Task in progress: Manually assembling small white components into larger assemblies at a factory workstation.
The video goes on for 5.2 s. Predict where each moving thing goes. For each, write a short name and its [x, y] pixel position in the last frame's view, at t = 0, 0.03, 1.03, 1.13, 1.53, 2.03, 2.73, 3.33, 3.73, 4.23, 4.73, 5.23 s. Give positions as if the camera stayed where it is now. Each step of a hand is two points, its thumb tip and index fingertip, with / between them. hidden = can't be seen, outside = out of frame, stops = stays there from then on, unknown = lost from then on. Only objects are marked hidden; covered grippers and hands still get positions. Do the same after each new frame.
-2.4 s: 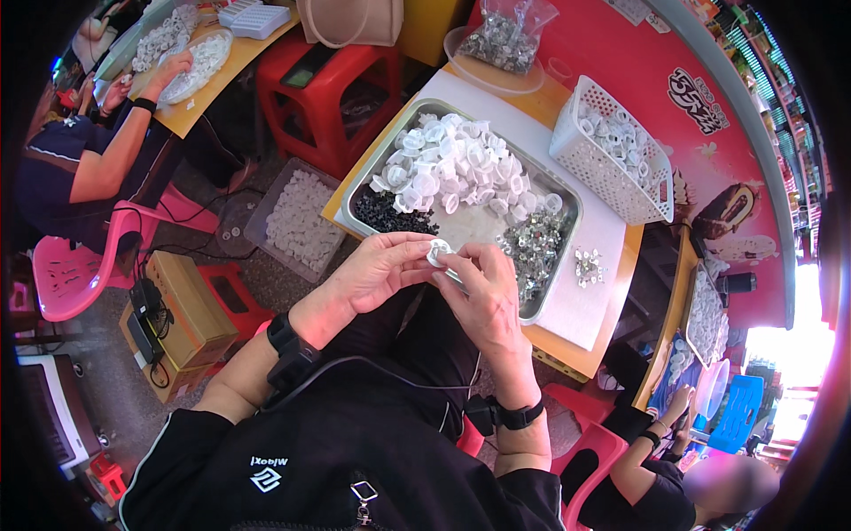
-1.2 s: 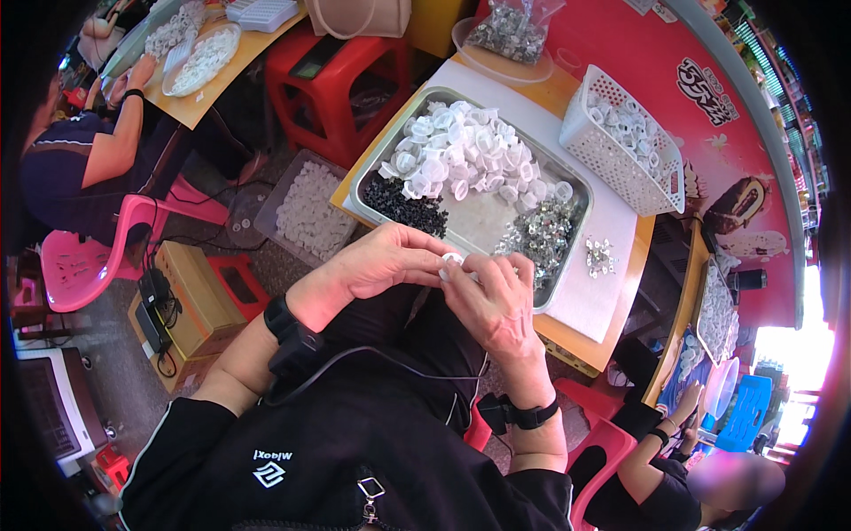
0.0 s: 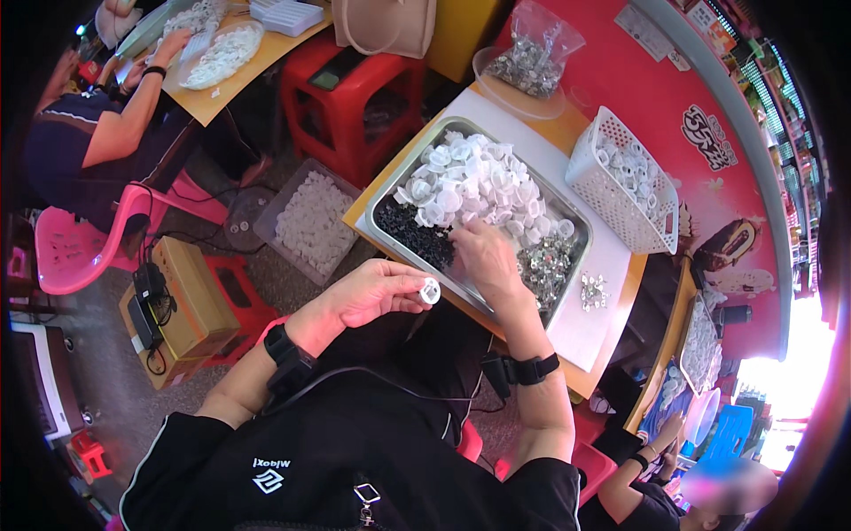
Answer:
round white plastic housing: [429, 291] [426, 290] [456, 285] [455, 286] [453, 293] [451, 302] [466, 282] [464, 285] [466, 293] [448, 297] [443, 300] [455, 293]
small black plastic insert: hidden hidden [483, 282] [477, 284] [461, 288] hidden hidden hidden hidden [452, 295] [456, 292] [459, 289]
left hand: [418, 279]/[433, 279] [415, 278]/[430, 279] [446, 263]/[459, 269] [445, 264]/[458, 273] [447, 269]/[457, 279] [446, 278]/[455, 286] [457, 282]/[463, 274] [451, 284]/[454, 279] [452, 299]/[471, 276] [446, 269]/[455, 291] [447, 272]/[451, 295] [452, 265]/[461, 290]
right hand: [460, 242]/[457, 236] [459, 243]/[456, 237] [491, 283]/[489, 275] [483, 286]/[482, 280] [466, 296]/[473, 288] [462, 301]/[468, 289] [469, 287]/[473, 282] [465, 290]/[472, 290] [472, 296]/[480, 290] [461, 304]/[467, 295] [458, 309]/[455, 298] [465, 295]/[471, 287]

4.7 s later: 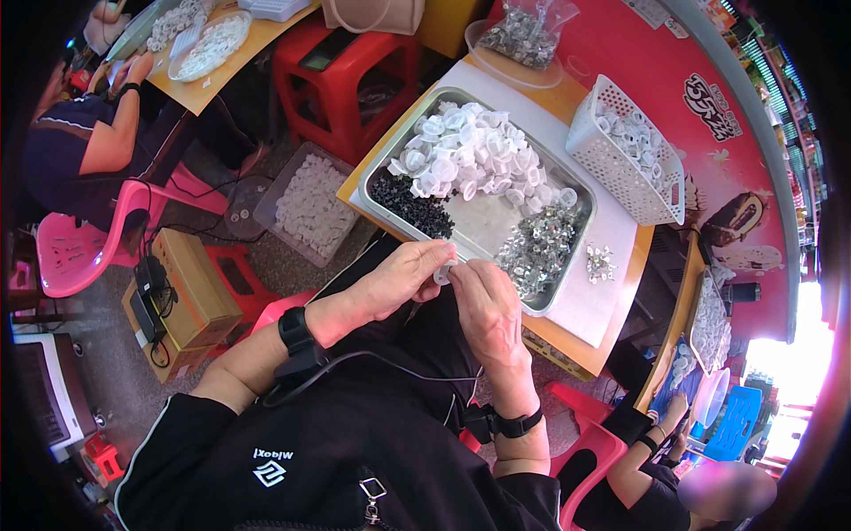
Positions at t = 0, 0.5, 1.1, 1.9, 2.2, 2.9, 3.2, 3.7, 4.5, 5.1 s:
round white plastic housing: [444, 272] [457, 265] [475, 258] [532, 228] [642, 144] hidden hidden hidden hidden hidden
round white plastic housing: hidden hidden hidden hidden hidden [473, 201] [464, 231] [443, 240] [441, 242] [453, 246]
left hand: [448, 243]/[452, 268] [453, 236]/[463, 262] [458, 267]/[461, 255] [439, 254]/[438, 238] [423, 238]/[421, 229] [427, 238]/[428, 233] [437, 209]/[460, 227] [429, 234]/[446, 227] [427, 236]/[441, 228] [438, 239]/[451, 230]
right hand: [460, 282]/[456, 269] [467, 268]/[473, 259] [475, 271]/[486, 265] [545, 233]/[546, 226] [637, 143]/[643, 134] [478, 206]/[484, 207] [478, 244]/[480, 235] [550, 264]/[553, 255] [526, 240]/[521, 239] [518, 244]/[515, 230]

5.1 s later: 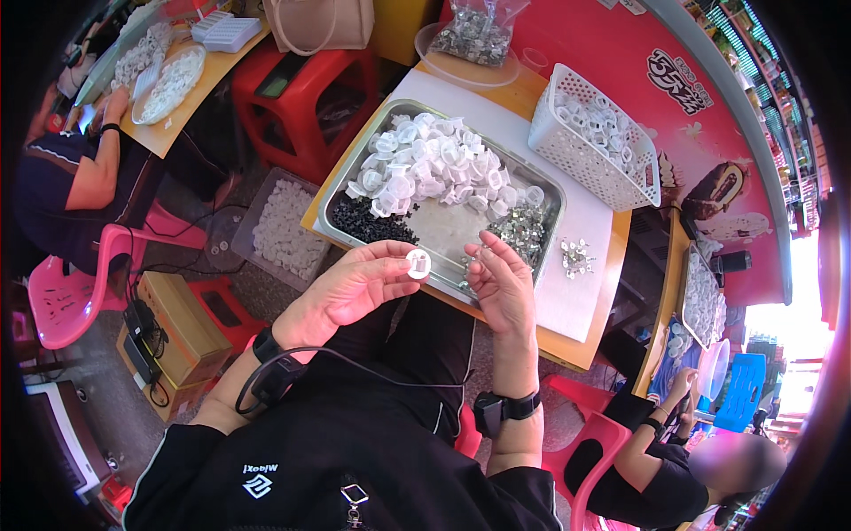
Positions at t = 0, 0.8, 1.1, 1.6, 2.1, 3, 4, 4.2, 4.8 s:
round white plastic housing: [418, 264] [418, 260] [417, 263] [420, 266] [422, 271] [420, 286] [385, 280] [388, 278] [393, 265]
small silver metal clip: [480, 248] [425, 256] [421, 261] hidden hidden hidden hidden hidden hidden
left hand: [401, 259]/[414, 248] [398, 249]/[415, 244] [399, 251]/[416, 246] [401, 253]/[419, 249] [415, 262]/[426, 261] [408, 272]/[425, 269] [371, 269]/[389, 267] [374, 268]/[391, 266] [372, 254]/[393, 252]
right hand: [485, 252]/[482, 238] [439, 261]/[438, 251] [430, 270]/[431, 259] [425, 287]/[426, 269] [424, 291]/[424, 278] [422, 298]/[423, 286] [425, 239]/[423, 233] [427, 238]/[427, 233] [448, 236]/[445, 228]

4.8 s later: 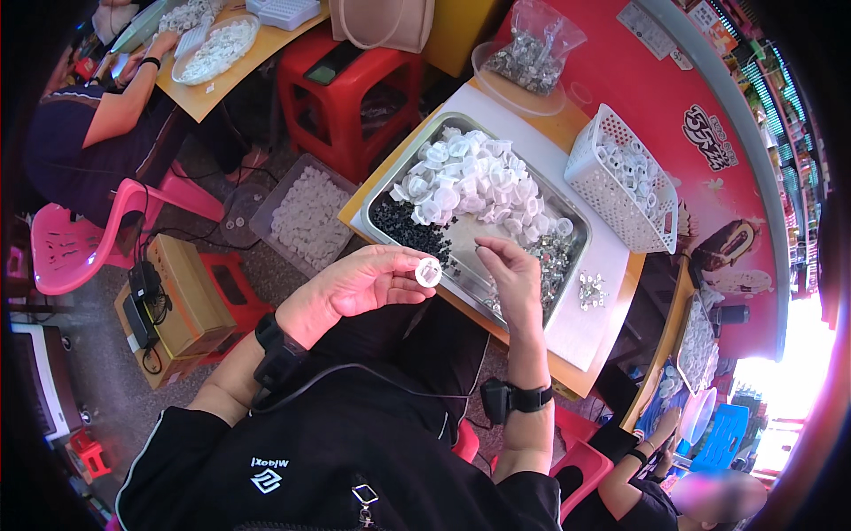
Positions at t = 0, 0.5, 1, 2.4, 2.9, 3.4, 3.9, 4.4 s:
round white plastic housing: [428, 272] [453, 276] [458, 287] [446, 306] [452, 298] [441, 293] [446, 302] [443, 308]
small black plastic insert: [477, 247] [497, 269] [496, 278] hidden [458, 290] [463, 295] [454, 296] [450, 301]
left hand: [411, 258]/[429, 259] [436, 260]/[454, 261] [445, 269]/[461, 271] [445, 282]/[451, 296] [450, 273]/[459, 282] [438, 266]/[445, 281] [444, 277]/[453, 289] [442, 284]/[445, 293]
right hand: [479, 252]/[477, 244] [503, 273]/[502, 265] [504, 281]/[500, 273] [457, 306]/[460, 296] [460, 296]/[468, 282] [465, 302]/[472, 292] [460, 301]/[465, 292] [457, 308]/[462, 301]

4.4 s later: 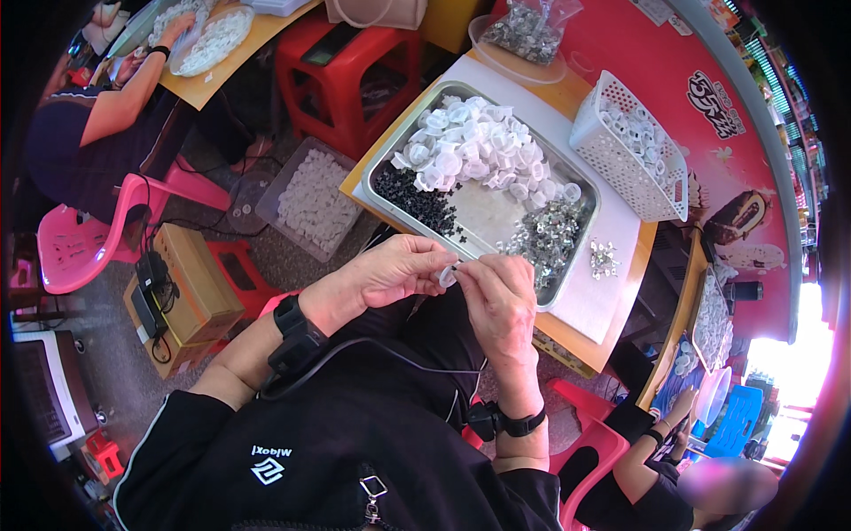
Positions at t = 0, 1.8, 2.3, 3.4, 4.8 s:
round white plastic housing: [448, 275] [469, 254] [647, 158] hidden hidden
round white plastic housing: hidden hidden hidden [461, 192] [434, 232]
small black plastic insert: [455, 267] [474, 250] hidden hidden hidden
left hand: [447, 251]/[450, 261] [455, 235]/[473, 235] [430, 230]/[446, 241] [408, 203]/[424, 207] [419, 224]/[433, 217]
right hand: [462, 274]/[467, 266] [478, 260]/[483, 254] [647, 160]/[642, 159] [475, 188]/[469, 182] [497, 245]/[503, 243]

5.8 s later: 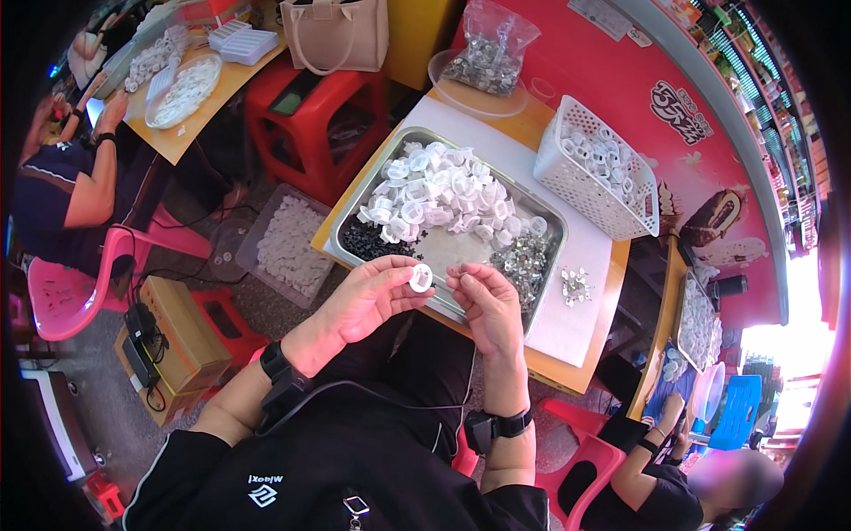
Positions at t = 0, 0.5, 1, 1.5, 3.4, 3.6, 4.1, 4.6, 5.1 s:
round white plastic housing: [420, 277] [425, 282] [429, 284] [425, 294] [406, 308] [407, 296] [427, 291] [426, 305] [420, 309]
small black plastic insert: hidden hidden hidden hidden hidden [452, 258] [467, 278] [431, 297] hidden
small silver metal clip: [456, 271] [431, 281] hidden hidden hidden hidden hidden hidden hidden
left hand: [403, 267]/[417, 263] [407, 271]/[420, 268] [411, 277]/[425, 272] [416, 283]/[424, 281] [396, 297]/[410, 296] [393, 284]/[409, 285] [413, 274]/[427, 276] [415, 281]/[427, 288] [413, 288]/[426, 292]
right hand: [468, 272]/[464, 263] [439, 291]/[441, 282] [437, 299]/[440, 284] [430, 308]/[432, 300] [441, 288]/[435, 281] [449, 270]/[446, 261] [474, 280]/[469, 271] [439, 304]/[441, 292] [432, 307]/[433, 292]

